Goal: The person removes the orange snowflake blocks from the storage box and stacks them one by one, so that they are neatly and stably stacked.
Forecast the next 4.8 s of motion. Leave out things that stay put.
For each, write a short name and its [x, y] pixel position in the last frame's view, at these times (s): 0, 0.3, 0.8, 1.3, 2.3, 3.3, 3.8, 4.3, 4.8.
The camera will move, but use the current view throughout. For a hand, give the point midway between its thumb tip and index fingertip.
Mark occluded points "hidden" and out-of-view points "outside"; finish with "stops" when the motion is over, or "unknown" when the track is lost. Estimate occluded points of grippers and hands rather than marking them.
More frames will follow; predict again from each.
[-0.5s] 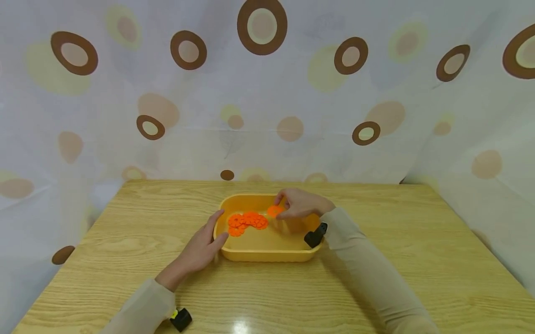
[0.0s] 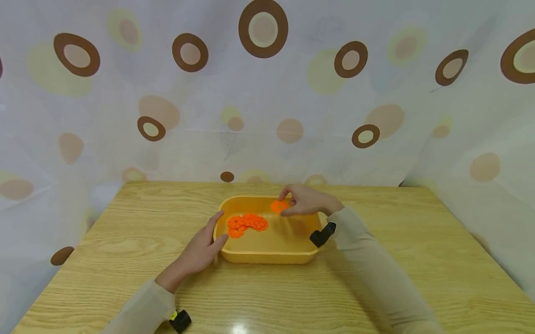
orange snowflake block: [279, 206] [289, 206] [304, 209] [320, 212] [342, 219] [340, 230] stops
right hand: [286, 207] [294, 206] [308, 209] [325, 212] [345, 221] [343, 230] [343, 229] [343, 229] [343, 225]

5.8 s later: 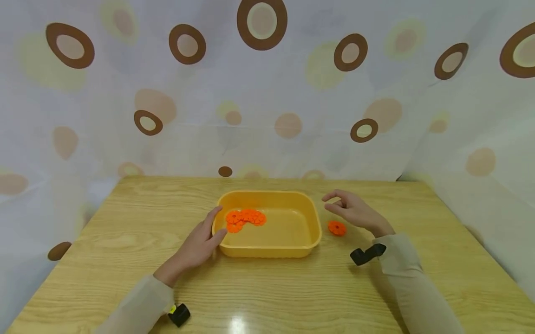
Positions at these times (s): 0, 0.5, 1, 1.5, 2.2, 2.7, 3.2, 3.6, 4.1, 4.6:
right hand: [328, 202] [309, 202] [296, 203] [288, 203] [284, 204] [278, 202] [271, 208] [270, 214] [267, 217] [267, 219]

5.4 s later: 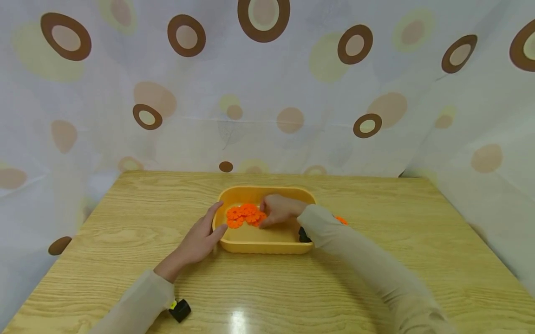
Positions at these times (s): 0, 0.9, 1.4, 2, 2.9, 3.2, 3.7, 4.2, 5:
orange snowflake block: [260, 217] [268, 212] [273, 205] [286, 200] [324, 199] [338, 207] [340, 222] stops
right hand: [268, 217] [275, 210] [279, 200] [295, 197] [339, 197] [351, 203] [346, 216] stops

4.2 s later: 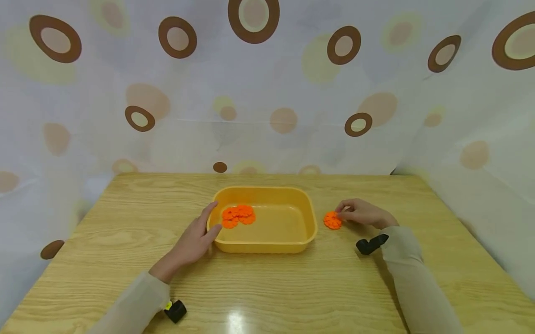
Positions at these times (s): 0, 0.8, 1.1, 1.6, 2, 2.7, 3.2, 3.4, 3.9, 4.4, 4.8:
right hand: [339, 214] [339, 212] [339, 207] [323, 193] [305, 190] [286, 196] [277, 197] [272, 196] [262, 197] [257, 203] [257, 208]

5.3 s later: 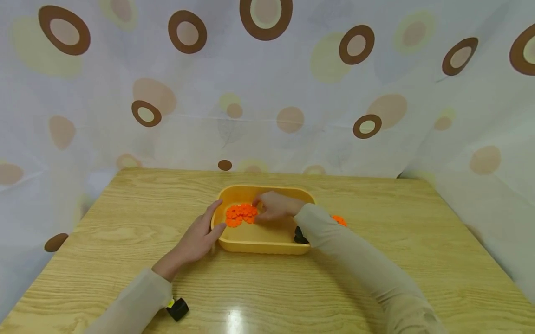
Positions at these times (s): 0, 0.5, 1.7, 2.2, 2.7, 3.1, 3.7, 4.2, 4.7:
orange snowflake block: [248, 210] [247, 211] [248, 212] [248, 207] [253, 199] [265, 194] [276, 188] [291, 188] [312, 194]
right hand: [261, 211] [258, 213] [258, 211] [259, 204] [261, 197] [273, 193] [284, 188] [299, 189] [318, 194]

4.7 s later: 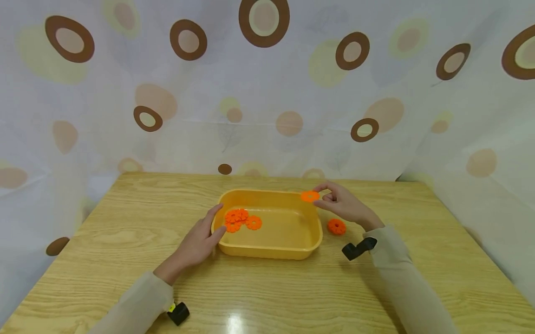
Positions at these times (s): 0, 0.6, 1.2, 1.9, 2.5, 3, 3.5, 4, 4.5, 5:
orange snowflake block: [310, 197] [326, 200] [336, 213] [337, 223] stops
right hand: [317, 196] [333, 202] [342, 212] [343, 221] [344, 223] [342, 217] [337, 206] [320, 192] [307, 190] [294, 188]

